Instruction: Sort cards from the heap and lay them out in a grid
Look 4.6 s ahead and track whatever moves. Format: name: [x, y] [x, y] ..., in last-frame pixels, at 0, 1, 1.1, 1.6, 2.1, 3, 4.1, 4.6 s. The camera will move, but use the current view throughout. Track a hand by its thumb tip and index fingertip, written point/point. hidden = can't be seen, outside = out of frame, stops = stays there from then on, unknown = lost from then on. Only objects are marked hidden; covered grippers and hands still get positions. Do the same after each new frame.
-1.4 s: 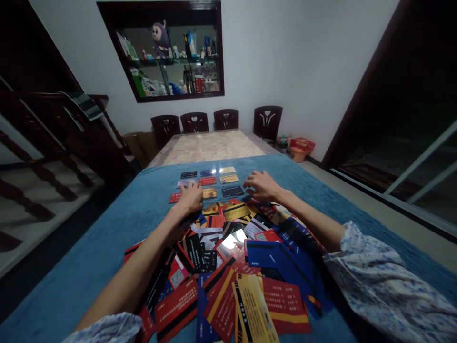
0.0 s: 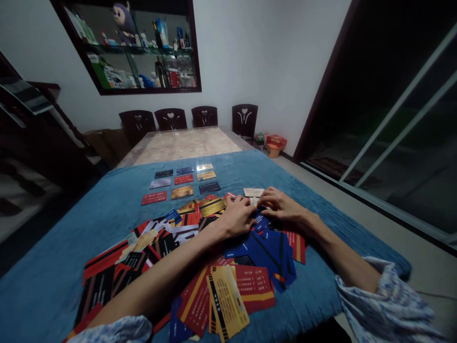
dark blue card with white text: [258, 214] [258, 210] [259, 207] [254, 199] [254, 196] [255, 202] [250, 199] [249, 199]
left hand: [255, 221]/[256, 215] [253, 215]/[248, 217] [253, 212]/[248, 216] [243, 200]/[246, 206] [242, 201]/[248, 205] [243, 205]/[251, 195] [235, 205]/[240, 197] [237, 209]/[240, 196]
right hand: [261, 213]/[257, 210] [261, 216]/[254, 207] [261, 211]/[254, 207] [260, 203]/[258, 207] [263, 196]/[261, 195] [258, 196]/[255, 198] [256, 205]/[249, 191] [256, 206]/[250, 190]

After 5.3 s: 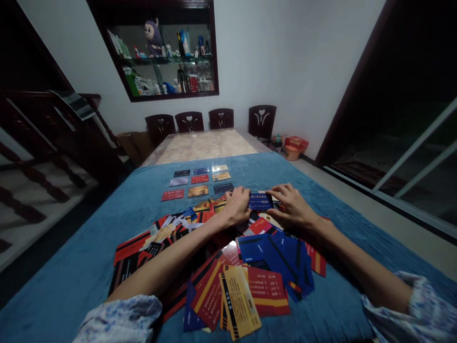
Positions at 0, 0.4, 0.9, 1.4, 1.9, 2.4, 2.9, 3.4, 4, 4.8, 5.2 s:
dark blue card with white text: [261, 201] [253, 198] [230, 189] [214, 180] [203, 171] stops
left hand: [248, 209]/[251, 197] [243, 208]/[244, 197] [222, 199]/[225, 190] [207, 190]/[210, 183] [198, 180]/[201, 175] [196, 177]/[198, 172] [195, 177]/[198, 174] [194, 178]/[197, 175] [195, 178]/[196, 175] [212, 176]/[216, 174] [229, 184]/[233, 183]
right hand: [268, 209]/[264, 194] [262, 207]/[256, 193] [240, 198]/[236, 186] [222, 189]/[221, 180] [211, 179]/[211, 172] [209, 175]/[208, 169] [208, 175]/[207, 171] [208, 175]/[207, 172] [215, 171]/[212, 166] [251, 175]/[248, 176] [264, 185]/[263, 187]

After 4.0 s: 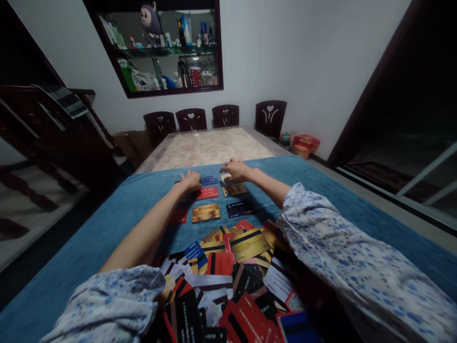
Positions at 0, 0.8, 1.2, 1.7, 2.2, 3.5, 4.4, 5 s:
cream card: [304, 221] [304, 221] [304, 221] [304, 221] [309, 221] [303, 208] [316, 202] [303, 206]
left hand: [199, 188]/[201, 184] [223, 189]/[227, 185] [248, 203]/[252, 200] [305, 230]/[302, 224] [304, 231]/[303, 233] [289, 210]/[297, 213] [292, 207]/[297, 205] [296, 207]/[302, 209]
right hand: [225, 181]/[220, 174] [278, 190]/[273, 191] [297, 204]/[295, 207] [313, 221]/[306, 216] [318, 228]/[308, 221] [318, 211]/[312, 214] [328, 201]/[319, 197] [313, 209]/[305, 207]

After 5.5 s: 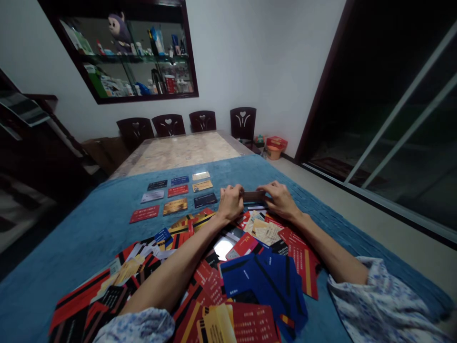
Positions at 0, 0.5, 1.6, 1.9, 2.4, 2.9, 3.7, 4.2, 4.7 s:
cream card: [253, 196] [253, 197] [246, 194] [240, 193] [222, 185] [203, 175] stops
left hand: [239, 197]/[244, 194] [239, 200]/[244, 195] [234, 204]/[238, 196] [231, 203]/[233, 194] [215, 194]/[216, 188] [197, 184]/[198, 180] stops
right hand: [262, 196]/[255, 191] [262, 197]/[256, 191] [256, 200]/[251, 193] [251, 200]/[245, 189] [233, 191]/[230, 184] [215, 179]/[213, 176] [209, 178]/[208, 177] stops

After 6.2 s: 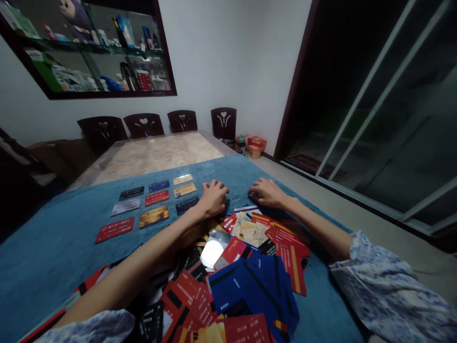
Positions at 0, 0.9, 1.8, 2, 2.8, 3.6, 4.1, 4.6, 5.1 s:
red card with yellow stripe: [266, 220] [286, 223] [278, 218] [274, 216] [267, 210] [262, 202] [259, 197] stops
left hand: [222, 200]/[229, 196] [275, 231]/[280, 229] [266, 226]/[269, 224] [264, 225]/[266, 220] [260, 215]/[257, 219] [248, 202]/[253, 205] [245, 202]/[252, 203] [246, 201]/[253, 199] [250, 198]/[256, 193]
right hand: [254, 196]/[248, 197] [295, 233]/[287, 223] [285, 224]/[272, 218] [280, 219]/[269, 215] [270, 204]/[264, 206] [271, 205]/[266, 207] [274, 199]/[269, 199] [276, 196]/[272, 195] [265, 201]/[263, 195]

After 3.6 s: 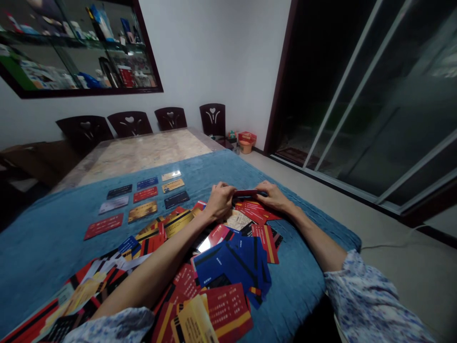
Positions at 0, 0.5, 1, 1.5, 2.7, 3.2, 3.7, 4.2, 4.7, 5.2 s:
red card with yellow stripe: [246, 192] [244, 188] [246, 185] [246, 187] [238, 191] [237, 186] [219, 189] [198, 193] [182, 198] [166, 198]
left hand: [232, 192]/[238, 196] [230, 193]/[237, 194] [230, 192]/[238, 190] [234, 188]/[238, 184] [223, 196]/[230, 186] [220, 190]/[227, 181] [203, 198]/[208, 186] [185, 208]/[191, 192] [170, 211]/[173, 196] [154, 210]/[156, 196]
right hand: [253, 194]/[250, 196] [256, 189]/[252, 189] [257, 186]/[254, 185] [247, 190]/[245, 185] [249, 192]/[242, 186] [246, 192]/[238, 181] [227, 195]/[221, 183] [206, 200]/[200, 186] [190, 204]/[183, 190] [174, 202]/[171, 195]

